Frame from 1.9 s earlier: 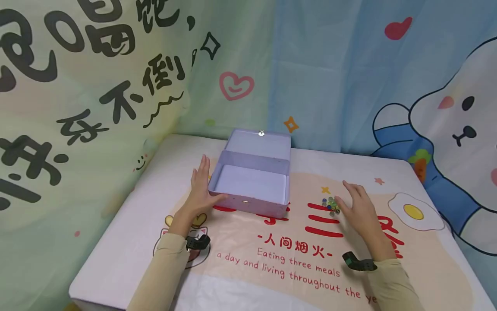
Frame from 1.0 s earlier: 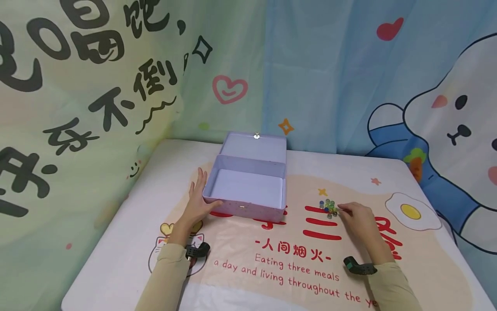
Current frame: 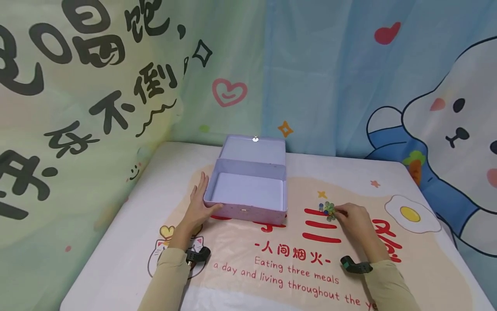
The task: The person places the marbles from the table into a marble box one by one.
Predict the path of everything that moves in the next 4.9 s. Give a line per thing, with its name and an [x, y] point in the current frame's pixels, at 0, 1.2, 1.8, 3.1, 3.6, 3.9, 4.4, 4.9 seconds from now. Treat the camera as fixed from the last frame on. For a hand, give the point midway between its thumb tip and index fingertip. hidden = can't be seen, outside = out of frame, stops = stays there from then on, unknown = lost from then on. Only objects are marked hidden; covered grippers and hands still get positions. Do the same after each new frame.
yellow-green glass marble: [335, 212] [335, 210] [334, 204] [308, 195] [301, 191] [296, 187] [288, 180] [281, 179]
right hand: [338, 210] [338, 210] [337, 201] [310, 194] [305, 189] [299, 185] [291, 180] [285, 178]

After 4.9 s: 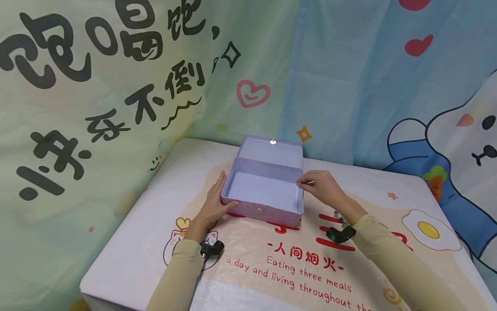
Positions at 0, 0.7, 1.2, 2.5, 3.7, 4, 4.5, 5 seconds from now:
yellow-green glass marble: [298, 184] [295, 173] [289, 169] [320, 172] [318, 188] [319, 188] [325, 195] [325, 195]
left hand: [239, 186] [240, 186] [240, 187] [240, 195] stops
right hand: [303, 183] [293, 177] [285, 175] [274, 183] [274, 193] [274, 193] [273, 189] [278, 185]

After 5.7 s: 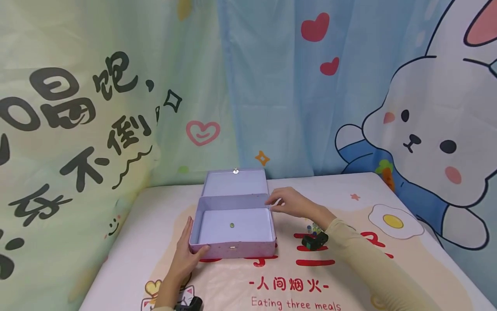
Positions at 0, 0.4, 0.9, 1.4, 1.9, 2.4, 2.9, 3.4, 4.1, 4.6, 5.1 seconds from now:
dark teal glass marble: hidden hidden hidden hidden [322, 237] [322, 236] [321, 236] [321, 234] [313, 226] [305, 223] [297, 222]
right hand: [272, 207] [296, 208] [316, 223] [326, 230] [326, 235] [325, 236] [324, 236] [325, 233] [316, 224] [309, 221] [301, 220]

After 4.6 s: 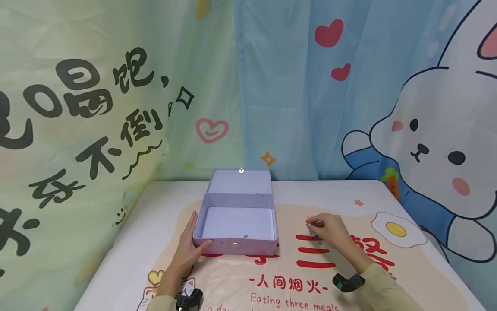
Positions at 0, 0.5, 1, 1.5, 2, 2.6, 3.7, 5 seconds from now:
dark teal glass marble: [308, 225] [300, 222] [291, 217] [284, 214] [278, 207] [271, 201] [248, 195] [239, 206]
right hand: [312, 222] [304, 221] [294, 218] [286, 213] [278, 211] [264, 206] [248, 200] [249, 213]

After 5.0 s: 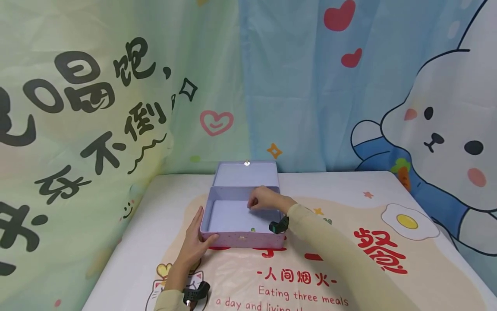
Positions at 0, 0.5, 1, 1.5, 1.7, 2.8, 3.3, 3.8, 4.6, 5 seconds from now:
dark teal glass marble: [249, 207] [253, 212] [252, 212] [250, 229] stops
right hand: [256, 207] [259, 211] [258, 211] [256, 206] [259, 204] [326, 215] [332, 225] stops

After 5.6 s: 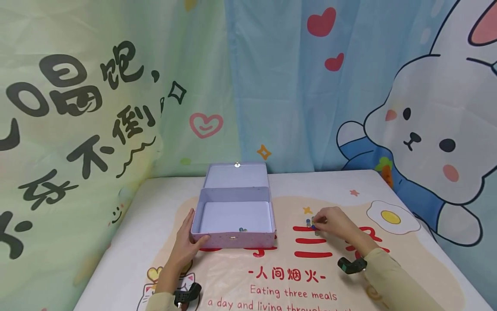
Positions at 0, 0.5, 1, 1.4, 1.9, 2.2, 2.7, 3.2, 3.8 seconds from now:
green glass marble: [313, 222] [304, 217] [291, 214] [281, 211] [271, 206] [265, 203] [254, 199] [245, 194] [239, 195]
right hand: [317, 222] [308, 217] [295, 214] [286, 212] [275, 208] [270, 205] [260, 200] [251, 195] [246, 195]

